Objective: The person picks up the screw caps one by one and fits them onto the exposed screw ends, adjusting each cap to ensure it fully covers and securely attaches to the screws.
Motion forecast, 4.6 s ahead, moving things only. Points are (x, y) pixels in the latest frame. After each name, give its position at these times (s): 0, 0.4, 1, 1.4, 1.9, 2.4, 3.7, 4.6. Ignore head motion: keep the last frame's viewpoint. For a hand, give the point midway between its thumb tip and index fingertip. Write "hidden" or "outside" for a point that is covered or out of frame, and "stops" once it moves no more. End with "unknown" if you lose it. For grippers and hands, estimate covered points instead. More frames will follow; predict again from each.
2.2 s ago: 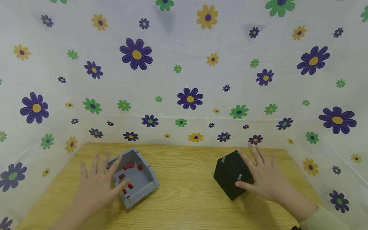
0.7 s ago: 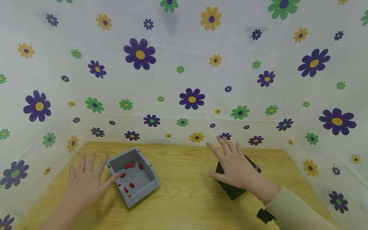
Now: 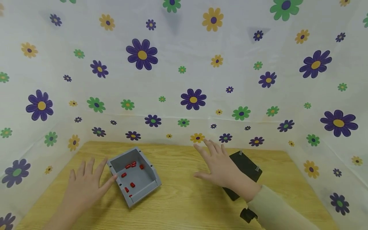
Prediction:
left hand: (111, 164) (110, 166) (111, 169) (111, 170) (113, 171) (114, 173) (115, 173) (118, 172)

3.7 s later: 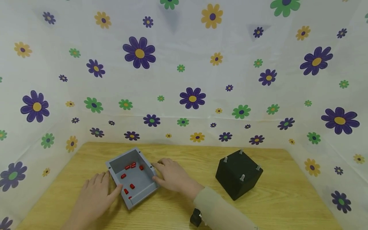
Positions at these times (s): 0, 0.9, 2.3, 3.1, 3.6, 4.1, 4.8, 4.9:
gray plastic bin with red caps: (134, 178) (136, 179) (140, 181) (141, 182) (142, 183) (143, 184) stops
left hand: (114, 174) (117, 173) (122, 170) (125, 170) (127, 169) (128, 169) stops
right hand: (149, 166) (152, 171) (154, 178) (154, 181) (155, 184) (156, 186) stops

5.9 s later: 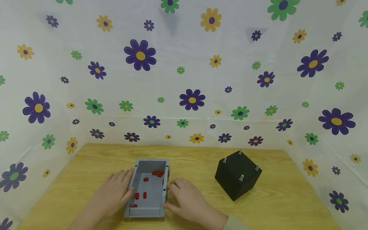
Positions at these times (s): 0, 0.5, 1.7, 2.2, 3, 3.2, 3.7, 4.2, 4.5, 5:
left hand: (133, 175) (134, 175) (149, 174) (157, 175) (166, 171) (170, 169) (175, 165) (180, 161) (183, 159) (191, 159)
right hand: (161, 191) (166, 191) (186, 189) (196, 185) (208, 178) (212, 176) (221, 174) (230, 174) (234, 175) (242, 175)

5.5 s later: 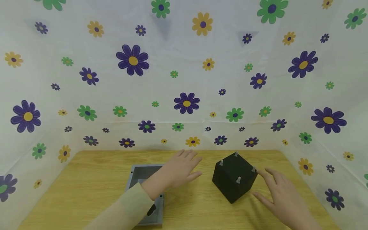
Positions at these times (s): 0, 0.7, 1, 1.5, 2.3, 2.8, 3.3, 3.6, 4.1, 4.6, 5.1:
black block with four screws: (235, 178) (235, 178) (235, 178) (235, 178) (235, 177) (235, 177) (232, 177) (232, 177) (229, 178) (227, 178) (225, 178)
left hand: (195, 162) (204, 163) (206, 162) (213, 160) (213, 162) (212, 164) (210, 166) (209, 168) (207, 171) (205, 173) (203, 175)
right hand: (244, 177) (247, 179) (248, 178) (247, 178) (243, 178) (242, 177) (238, 176) (236, 176) (233, 174) (231, 175) (230, 174)

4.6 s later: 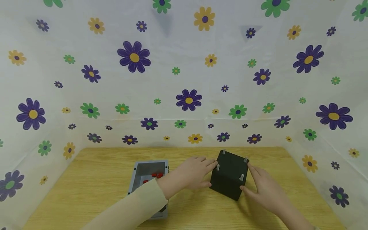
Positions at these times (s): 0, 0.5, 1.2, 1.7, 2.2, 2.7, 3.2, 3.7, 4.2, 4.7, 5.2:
black block with four screws: (229, 175) (228, 175) (224, 176) (221, 177) (217, 179) (212, 180) (208, 181) (205, 182) stops
left hand: (207, 170) (206, 172) (203, 174) (200, 176) (195, 179) (191, 181) (186, 184) (183, 185) stops
right hand: (234, 172) (233, 171) (230, 171) (227, 172) (223, 173) (218, 173) (214, 174) (211, 175) stops

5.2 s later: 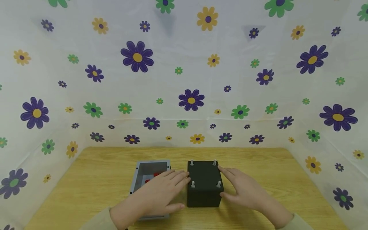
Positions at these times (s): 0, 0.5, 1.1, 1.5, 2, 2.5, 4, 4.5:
right hand: (212, 175) (213, 172) (210, 165) stops

